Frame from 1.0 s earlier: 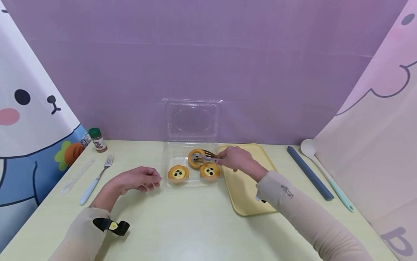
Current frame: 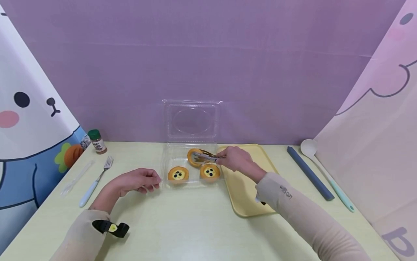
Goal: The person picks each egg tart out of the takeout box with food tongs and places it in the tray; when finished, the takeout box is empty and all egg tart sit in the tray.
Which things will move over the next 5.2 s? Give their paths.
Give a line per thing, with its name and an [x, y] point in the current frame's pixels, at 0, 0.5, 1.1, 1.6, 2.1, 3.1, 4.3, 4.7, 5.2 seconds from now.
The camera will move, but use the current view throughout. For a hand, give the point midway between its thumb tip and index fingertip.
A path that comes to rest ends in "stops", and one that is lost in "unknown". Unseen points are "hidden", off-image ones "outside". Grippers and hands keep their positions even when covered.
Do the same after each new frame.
metal food tongs: [209, 157] [209, 154] [209, 151] [210, 151] [213, 149] [228, 146] [255, 149] [261, 151] [264, 155]
blueberry egg tart: [195, 157] [195, 154] [196, 150] [197, 149] [199, 147] [214, 142] [242, 143] [249, 146] [253, 151]
right hand: [214, 159] [215, 157] [216, 156] [219, 155] [222, 154] [237, 153] [265, 156] [271, 158] [274, 161]

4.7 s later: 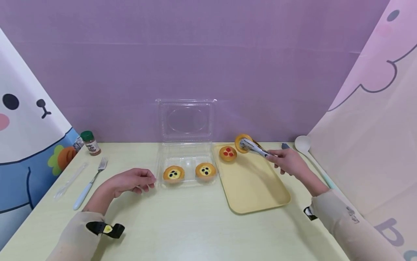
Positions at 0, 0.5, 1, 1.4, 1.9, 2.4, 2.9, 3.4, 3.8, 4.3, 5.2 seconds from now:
metal food tongs: [256, 148] [259, 152] [258, 155] [258, 157] [258, 157] [258, 157] [258, 154] [260, 153] [261, 153] [261, 153] [263, 147]
blueberry egg tart: [244, 144] [248, 148] [247, 151] stops

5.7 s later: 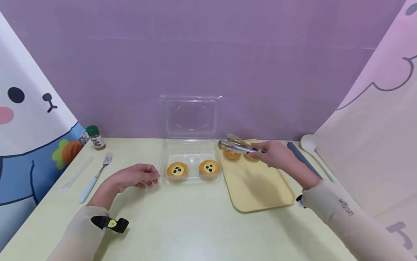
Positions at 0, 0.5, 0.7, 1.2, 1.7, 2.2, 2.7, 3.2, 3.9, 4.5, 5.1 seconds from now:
metal food tongs: [240, 146] [208, 159] [201, 163] [195, 166] [193, 167] [190, 168] [188, 167] [190, 165] [187, 168] [188, 167] [185, 169]
right hand: [249, 150] [217, 161] [210, 165] [204, 168] [203, 169] [201, 169] [198, 169] [199, 167] [197, 170] stops

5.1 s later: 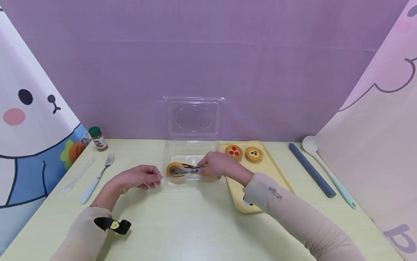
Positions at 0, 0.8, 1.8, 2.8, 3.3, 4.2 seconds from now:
metal food tongs: [186, 170] [192, 163] [211, 155] [238, 156] [249, 160] [252, 171]
blueberry egg tart: [176, 171] [179, 164] [198, 154] [226, 152] [235, 156] [241, 167]
right hand: [196, 171] [200, 166] [222, 161] [251, 162] [261, 167] [264, 176]

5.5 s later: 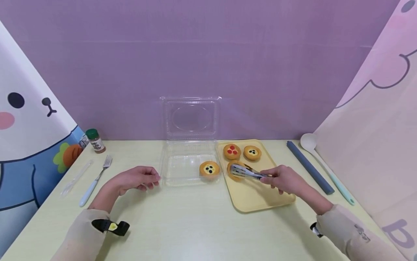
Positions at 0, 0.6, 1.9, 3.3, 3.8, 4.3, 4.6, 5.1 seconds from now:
metal food tongs: [249, 173] [252, 168] [251, 168] [234, 158] [223, 161] [221, 161] [219, 163] [217, 166]
right hand: [259, 177] [264, 171] [262, 174] [245, 160] [232, 161] [228, 160] [227, 162] [226, 165]

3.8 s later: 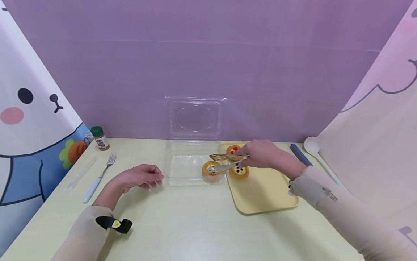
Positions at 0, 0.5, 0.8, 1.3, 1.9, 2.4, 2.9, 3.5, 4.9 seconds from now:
metal food tongs: [227, 162] [225, 161] [222, 164] [220, 167] [220, 167] [218, 168] [222, 164] [240, 157] [277, 173]
blueberry egg tart: [212, 170] [211, 168] [210, 170] [208, 171] [208, 172] [206, 172] [206, 166] [223, 155] [261, 171]
right hand: [235, 163] [232, 161] [231, 163] [229, 166] [229, 166] [229, 168] [232, 164] [252, 160] [290, 178]

